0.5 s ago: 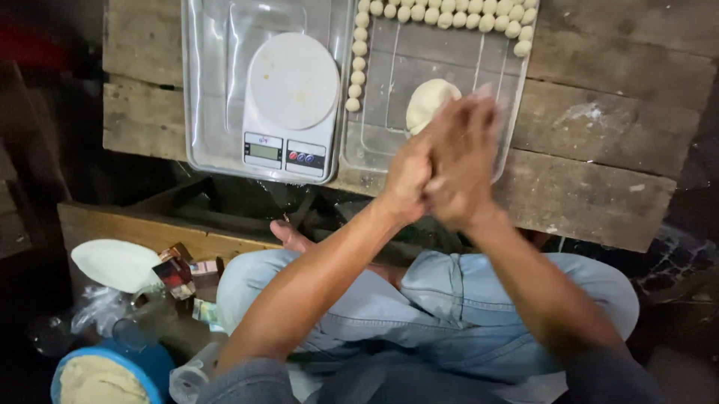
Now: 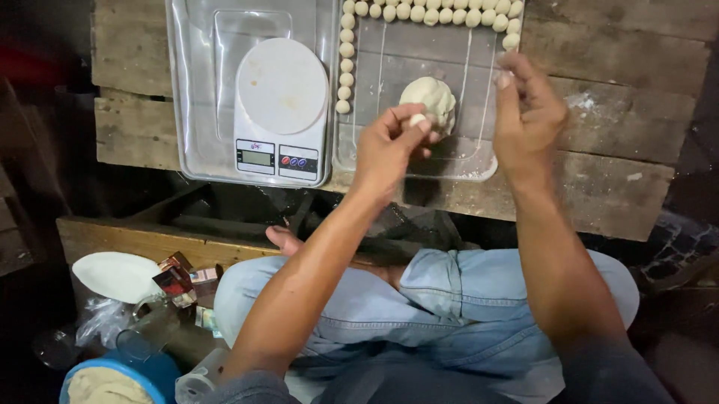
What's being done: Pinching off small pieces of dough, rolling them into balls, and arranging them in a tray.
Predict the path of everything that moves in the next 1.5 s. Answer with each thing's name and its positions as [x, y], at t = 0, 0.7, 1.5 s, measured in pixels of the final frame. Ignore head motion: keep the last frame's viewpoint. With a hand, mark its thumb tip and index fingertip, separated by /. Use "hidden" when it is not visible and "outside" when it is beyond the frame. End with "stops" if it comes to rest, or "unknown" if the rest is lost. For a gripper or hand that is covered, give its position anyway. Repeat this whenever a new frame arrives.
small round dough ball: [418, 121] [480, 78] [495, 61]
left hand: [425, 126]/[419, 110] [430, 140]/[431, 98] [450, 246]/[479, 258]
right hand: [504, 77]/[503, 55] [482, 90]/[491, 72] [478, 78]/[491, 72]

